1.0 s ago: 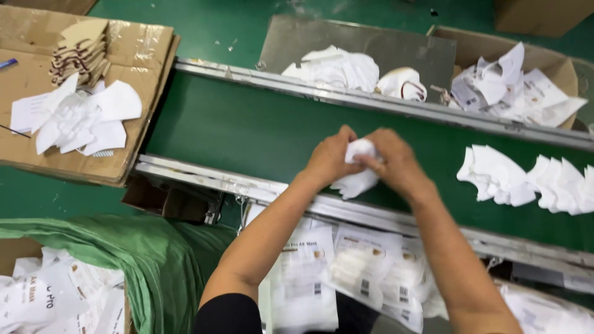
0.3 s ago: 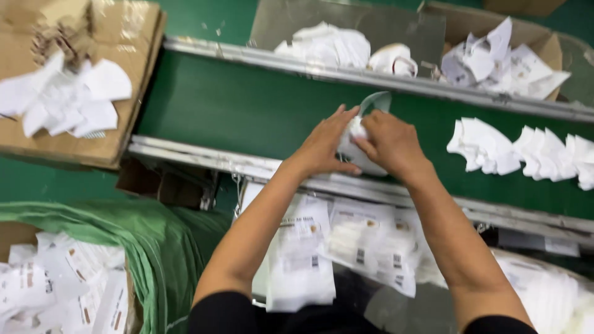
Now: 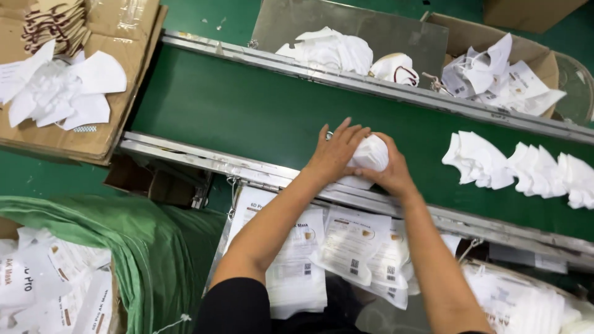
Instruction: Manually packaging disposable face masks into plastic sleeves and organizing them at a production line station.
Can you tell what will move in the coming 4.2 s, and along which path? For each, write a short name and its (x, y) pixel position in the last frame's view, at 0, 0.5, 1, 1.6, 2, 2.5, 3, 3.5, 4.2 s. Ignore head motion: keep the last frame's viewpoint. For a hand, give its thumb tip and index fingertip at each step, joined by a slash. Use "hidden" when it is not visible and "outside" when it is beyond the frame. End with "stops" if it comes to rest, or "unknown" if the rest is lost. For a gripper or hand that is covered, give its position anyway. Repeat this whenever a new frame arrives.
stack of white folded face masks: (368, 156) (371, 183) (405, 224) (350, 261) (383, 229) (377, 247) (358, 243) (358, 267) (361, 295)
printed plastic mask sleeve: (297, 255) (297, 255) (276, 252) (351, 322) (349, 300) (336, 316) (325, 292) (338, 307) (363, 310)
left hand: (360, 174)/(368, 132) (303, 193)/(288, 188) (253, 221)/(245, 208) (334, 296)/(328, 278) (342, 290)/(339, 279) (354, 309)/(361, 305) (350, 291)/(353, 288) (351, 301)/(338, 255) (361, 298)/(350, 265)
right hand: (358, 172)/(375, 136) (374, 192)/(377, 179) (402, 231)/(417, 199) (347, 278)/(348, 235) (373, 255)/(382, 226) (375, 262)/(364, 231) (360, 266)/(346, 225) (367, 283)/(358, 254) (375, 291)/(361, 278)

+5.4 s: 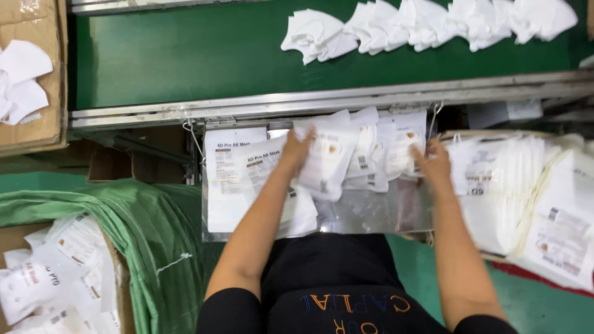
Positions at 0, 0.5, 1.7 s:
printed plastic mask sleeve: (327, 156) (350, 176) hidden
bunch of packaged face masks: (385, 148) (378, 164) hidden
left hand: (312, 130)/(294, 127) (343, 143)/(346, 140) (98, 269)/(67, 276)
right hand: (412, 151)/(430, 142) (385, 182)/(397, 151) (103, 220)/(85, 194)

